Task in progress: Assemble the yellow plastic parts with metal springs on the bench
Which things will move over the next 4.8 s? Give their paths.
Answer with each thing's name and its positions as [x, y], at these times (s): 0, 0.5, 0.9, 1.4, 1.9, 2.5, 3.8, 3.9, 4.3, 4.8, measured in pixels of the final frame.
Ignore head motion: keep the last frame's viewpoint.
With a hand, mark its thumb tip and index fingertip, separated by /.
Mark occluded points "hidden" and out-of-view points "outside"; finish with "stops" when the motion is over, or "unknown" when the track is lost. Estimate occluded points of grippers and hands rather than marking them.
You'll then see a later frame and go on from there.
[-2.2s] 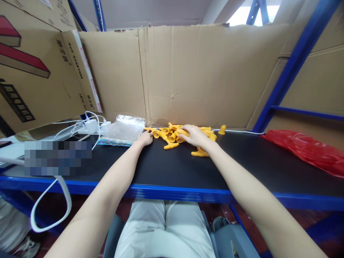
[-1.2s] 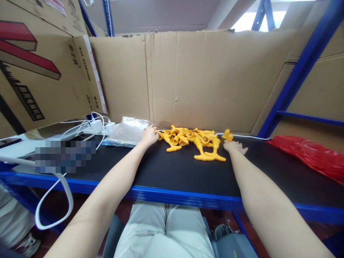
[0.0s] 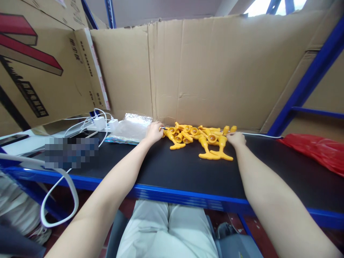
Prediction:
yellow plastic cap: hidden hidden hidden hidden hidden [192, 119] [191, 128] stops
yellow T-handle with metal spiral: [163, 129] [155, 129] [155, 129] [155, 129] [155, 129] [155, 129] hidden hidden hidden hidden
yellow T-handle with metal spiral: hidden hidden hidden hidden [221, 126] [185, 131] [177, 128] stops
left hand: [161, 129]/[165, 128] [169, 132]/[174, 132] [170, 133]/[175, 133] [170, 133]/[175, 132] [175, 131]/[178, 127] [186, 136]/[187, 131] [173, 130]/[174, 126] stops
right hand: [228, 136]/[227, 136] [230, 134]/[230, 136] [230, 134]/[227, 137] [216, 134]/[220, 136] [220, 125]/[220, 126] [197, 124]/[196, 124] [191, 133]/[191, 126] [193, 132]/[192, 124] [192, 131]/[191, 125] [194, 132]/[191, 127]

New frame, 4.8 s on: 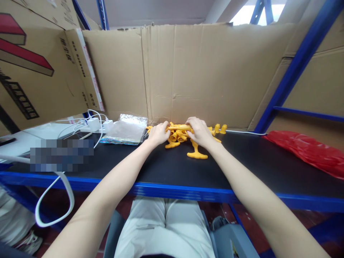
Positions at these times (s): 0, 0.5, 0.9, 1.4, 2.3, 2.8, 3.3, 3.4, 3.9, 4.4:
yellow plastic cap: [185, 127] [184, 130] [184, 129] [185, 127] [187, 128] [232, 127] [229, 132] [229, 132] [232, 132] [231, 129]
yellow T-handle with metal spiral: [172, 128] [172, 129] [171, 128] [171, 128] [170, 129] [169, 129] [169, 129] [169, 128] [169, 128] [164, 122]
right hand: [188, 131]/[185, 126] [186, 134]/[184, 130] [185, 132]/[183, 128] [188, 131]/[184, 127] [191, 131]/[187, 127] [228, 131]/[231, 130] [226, 137]/[226, 137] [226, 137]/[225, 137] [225, 137]/[228, 135] [224, 134]/[227, 132]

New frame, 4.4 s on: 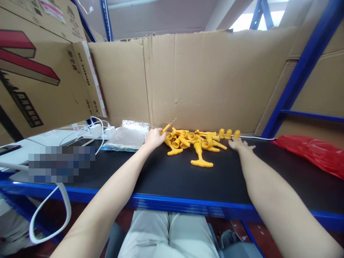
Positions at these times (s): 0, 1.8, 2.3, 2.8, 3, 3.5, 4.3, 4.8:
yellow plastic cap: hidden hidden hidden hidden hidden hidden [214, 136] [215, 126]
yellow T-handle with metal spiral: [166, 128] [154, 133] [156, 133] [156, 133] [156, 133] [156, 133] [156, 133] hidden
yellow T-handle with metal spiral: hidden [210, 136] [210, 136] [210, 136] [210, 136] [210, 136] [210, 133] [208, 119]
left hand: [166, 132]/[164, 133] [154, 140]/[156, 133] [154, 140]/[157, 134] [154, 138]/[157, 138] [156, 139]/[158, 138] [154, 141]/[159, 135] [155, 142]/[159, 140] [158, 131]/[161, 123]
right hand: [230, 140]/[233, 137] [225, 144]/[224, 142] [214, 139]/[216, 144] [210, 141]/[212, 146] [210, 141]/[212, 145] [212, 141]/[212, 140] [211, 141]/[209, 136] [212, 128]/[211, 120]

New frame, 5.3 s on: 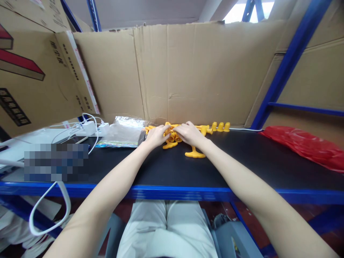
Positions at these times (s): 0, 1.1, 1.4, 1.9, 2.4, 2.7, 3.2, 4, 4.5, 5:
yellow plastic cap: hidden hidden hidden hidden hidden [197, 119] [226, 131] [218, 129] stops
yellow T-handle with metal spiral: [170, 127] [171, 130] [170, 130] [171, 131] [170, 130] [165, 130] [165, 130] [151, 123] stops
left hand: [170, 134]/[171, 127] [168, 134]/[168, 128] [167, 134]/[167, 129] [168, 133]/[167, 129] [167, 133]/[166, 129] [166, 132]/[164, 129] [166, 132]/[164, 129] [155, 127]/[155, 125] [153, 126]/[154, 125] [153, 135]/[154, 126]
right hand: [177, 132]/[175, 131] [179, 131]/[178, 129] [179, 132]/[177, 130] [182, 130]/[179, 127] [184, 129]/[180, 127] [195, 120]/[196, 117] [221, 135]/[225, 135] [219, 136]/[218, 134] stops

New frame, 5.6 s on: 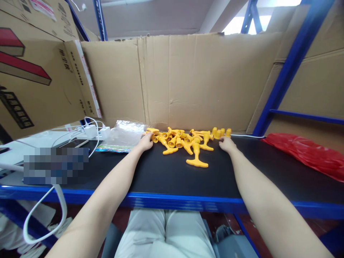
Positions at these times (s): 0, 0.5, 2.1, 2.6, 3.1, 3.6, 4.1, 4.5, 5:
yellow plastic cap: hidden hidden hidden [197, 119] [182, 132] [178, 132] [180, 134] [180, 137] [180, 133]
yellow T-handle with metal spiral: [205, 146] [205, 146] hidden [187, 132] [171, 133] [167, 132] [168, 135] stops
left hand: [152, 142]/[155, 134] [154, 143]/[154, 134] [156, 135]/[160, 133] [174, 136]/[175, 127] [168, 137]/[170, 134] [163, 135]/[164, 132] [164, 136]/[165, 133] [166, 137]/[166, 134] [167, 139]/[168, 136]

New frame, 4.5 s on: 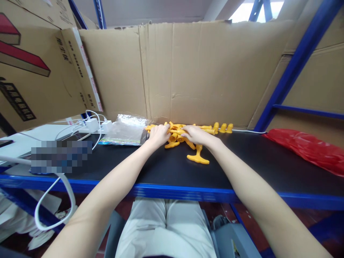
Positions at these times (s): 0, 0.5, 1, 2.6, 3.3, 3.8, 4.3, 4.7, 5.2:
yellow plastic cap: [182, 131] [182, 128] [183, 129] [226, 132] [222, 130] stops
yellow T-handle with metal spiral: [173, 130] [172, 130] [172, 130] [158, 125] [152, 120] [151, 127] stops
left hand: [168, 132]/[168, 129] [169, 133]/[169, 131] [169, 134]/[170, 130] [159, 129]/[160, 130] [154, 123]/[156, 120] [155, 137]/[156, 127] [154, 134]/[155, 128] [156, 133]/[154, 126] [156, 130]/[153, 126]
right hand: [182, 134]/[181, 134] [184, 129]/[180, 127] [186, 130]/[182, 128] [227, 138]/[226, 137] [221, 137]/[220, 136] [221, 137]/[220, 136] [213, 132]/[212, 134] [199, 132]/[195, 131] [193, 133]/[190, 134]

